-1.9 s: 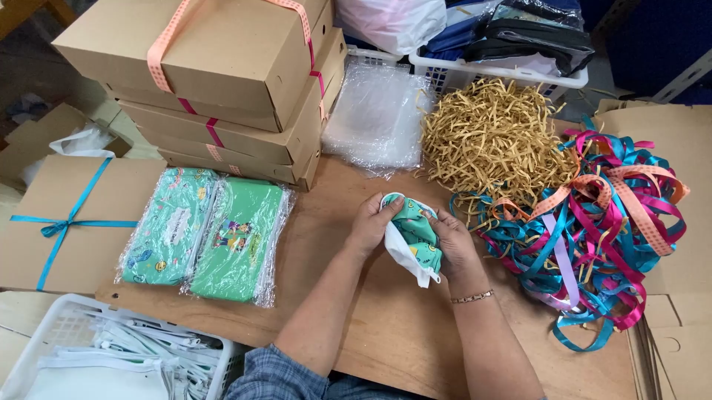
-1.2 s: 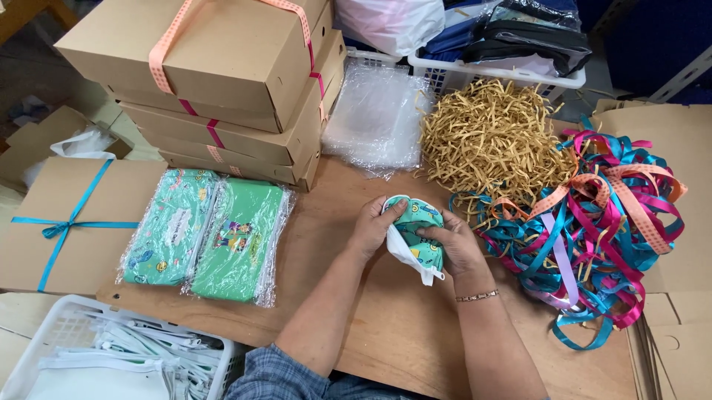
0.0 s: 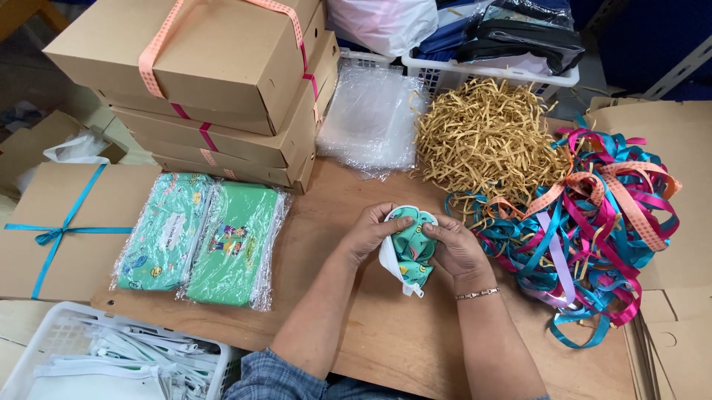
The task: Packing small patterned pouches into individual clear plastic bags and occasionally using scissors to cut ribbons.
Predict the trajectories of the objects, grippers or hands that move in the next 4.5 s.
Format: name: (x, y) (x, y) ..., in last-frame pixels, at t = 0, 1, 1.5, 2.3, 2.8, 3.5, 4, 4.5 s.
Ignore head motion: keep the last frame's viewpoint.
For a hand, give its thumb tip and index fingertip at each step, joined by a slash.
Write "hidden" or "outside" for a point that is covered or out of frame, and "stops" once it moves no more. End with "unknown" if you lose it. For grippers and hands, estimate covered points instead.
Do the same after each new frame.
teal patterned zipper pouch: (409, 247) (402, 248) (411, 235) (404, 249) (409, 234) (412, 239) (411, 237) (422, 234)
left hand: (422, 222)/(412, 222) (395, 205)/(397, 210) (410, 230)/(408, 214) (402, 217)/(400, 215) (382, 191)/(379, 204) (391, 192)/(390, 205) (402, 221)/(394, 212) (424, 222)/(411, 210)
right hand: (421, 227)/(414, 220) (424, 214)/(421, 221) (434, 205)/(433, 211) (410, 229)/(412, 233) (434, 210)/(428, 216) (426, 222)/(422, 221) (425, 214)/(422, 213) (432, 217)/(431, 215)

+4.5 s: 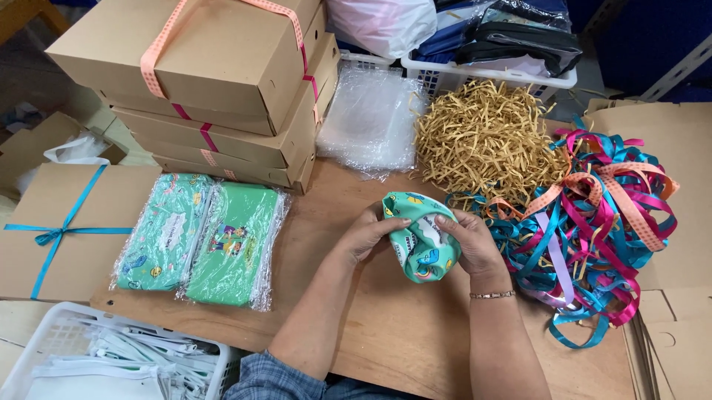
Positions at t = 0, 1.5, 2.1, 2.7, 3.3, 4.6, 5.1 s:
teal patterned zipper pouch: (422, 236) (420, 260) (419, 244) stops
left hand: (424, 223)/(411, 212) (425, 245)/(420, 231) (420, 205)/(409, 220) (409, 202)/(410, 218) (423, 232)/(410, 229) (427, 246)/(419, 232) (427, 244)/(415, 236)
right hand: (432, 218)/(431, 216) (427, 221)/(426, 222) (421, 244)/(422, 216) (426, 236)/(430, 218) (425, 227)/(426, 214) (433, 215)/(435, 208) (433, 215)/(433, 211)

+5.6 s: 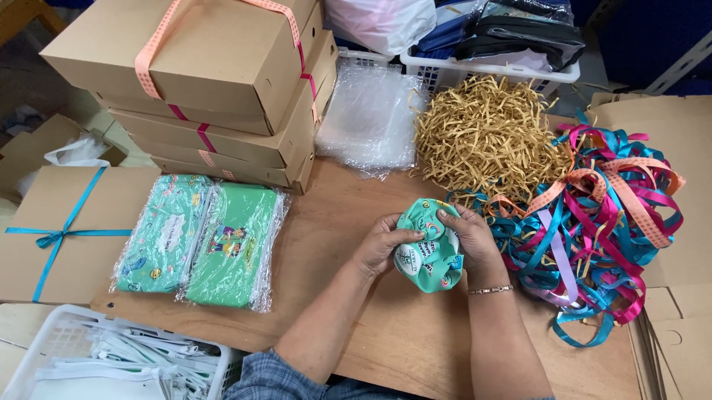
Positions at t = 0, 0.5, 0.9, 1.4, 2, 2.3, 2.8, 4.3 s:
teal patterned zipper pouch: (427, 244) (429, 244) (431, 246) (426, 244) (417, 229) (421, 235) (406, 216) (433, 216)
left hand: (431, 237)/(423, 229) (432, 231)/(427, 225) (433, 233)/(429, 226) (424, 224)/(421, 221) (401, 201)/(403, 203) (407, 198)/(403, 206) (388, 187)/(393, 192) (392, 196)/(385, 191)
right hand: (434, 213)/(434, 210) (431, 214)/(431, 210) (432, 214)/(433, 210) (430, 212)/(431, 210) (433, 227)/(433, 203) (437, 225)/(436, 203) (447, 219)/(433, 203) (450, 224)/(440, 215)

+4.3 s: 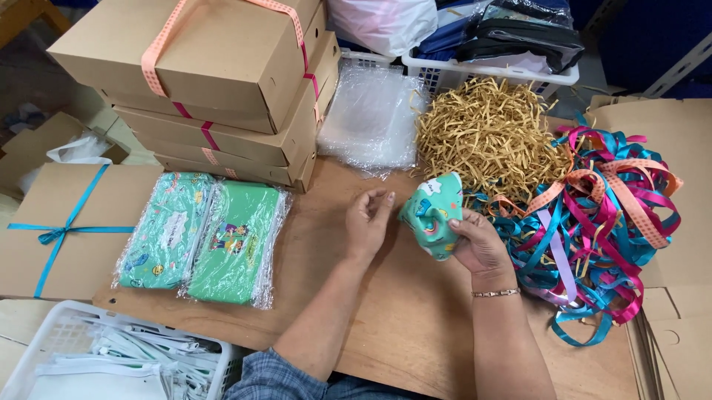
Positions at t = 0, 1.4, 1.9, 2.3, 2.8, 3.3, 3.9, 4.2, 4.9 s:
teal patterned zipper pouch: (434, 216) (433, 223) (434, 225) (432, 224) (429, 224) (428, 228) stops
left hand: (393, 195)/(386, 191) (450, 257)/(414, 204) (447, 261)/(417, 213) (447, 258)/(415, 216) (452, 259)/(417, 219) (430, 229)/(421, 208) (420, 224)/(414, 220) (418, 222)/(415, 221) (424, 224)/(414, 210)
right hand: (451, 224)/(441, 214) (424, 239)/(423, 217) (425, 245)/(423, 224) (425, 239)/(419, 220) (428, 235)/(420, 225) (423, 227)/(414, 226) (418, 226)/(410, 226) (421, 226)/(409, 225) (427, 222)/(418, 228)

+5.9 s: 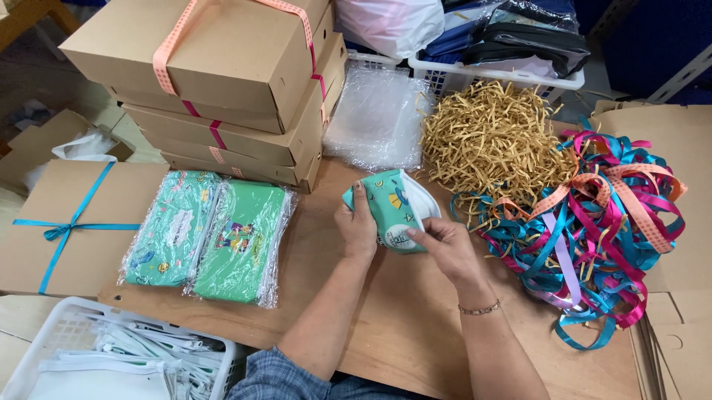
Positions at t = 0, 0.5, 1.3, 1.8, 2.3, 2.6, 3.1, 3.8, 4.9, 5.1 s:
teal patterned zipper pouch: (393, 210) (402, 221) (388, 195) (391, 207) (401, 201) (389, 215) (402, 228) (391, 216) stops
left hand: (359, 183)/(367, 208) (369, 195)/(358, 195) (339, 196)/(335, 198) (340, 189)/(344, 198) (352, 191)/(341, 186) (403, 211)/(380, 188) (440, 260)/(410, 208) (418, 230)/(407, 205) stops
right hand: (405, 232)/(408, 233) (422, 220)/(426, 223) (403, 222)/(404, 242) (410, 253)/(417, 266) (433, 227)/(435, 239) (414, 260)/(423, 273) (426, 233)/(429, 221) (419, 228)/(421, 222) (423, 262)/(422, 254) (418, 264)/(423, 254)

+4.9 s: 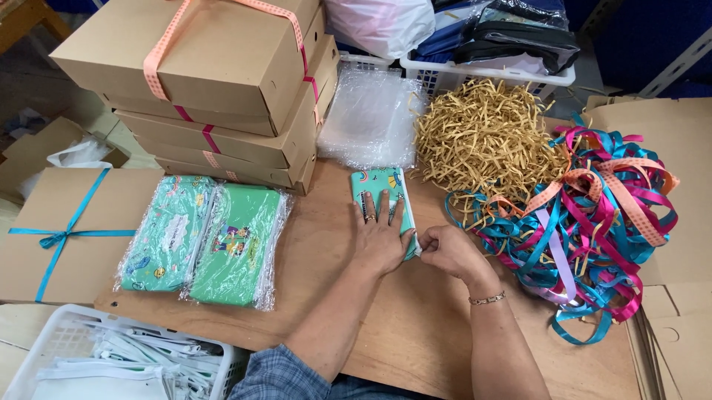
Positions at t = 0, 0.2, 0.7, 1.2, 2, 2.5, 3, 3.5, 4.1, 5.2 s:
left hand: (415, 228)/(400, 202) (414, 229)/(400, 202) (407, 225)/(393, 199) (412, 221)/(391, 199) (407, 225)/(394, 207) (411, 220)/(391, 203) (402, 222)/(394, 208) (405, 223)/(390, 207) (385, 222)/(375, 199) (385, 224)/(368, 208)
right hand: (419, 259)/(419, 252) (414, 262)/(419, 252) (414, 253)/(416, 248) (411, 260)/(406, 260) (407, 266)/(406, 269) (409, 254)/(413, 253) (403, 269)/(405, 268) (409, 261)/(410, 260) (404, 263)/(410, 264) (407, 249)/(412, 248)

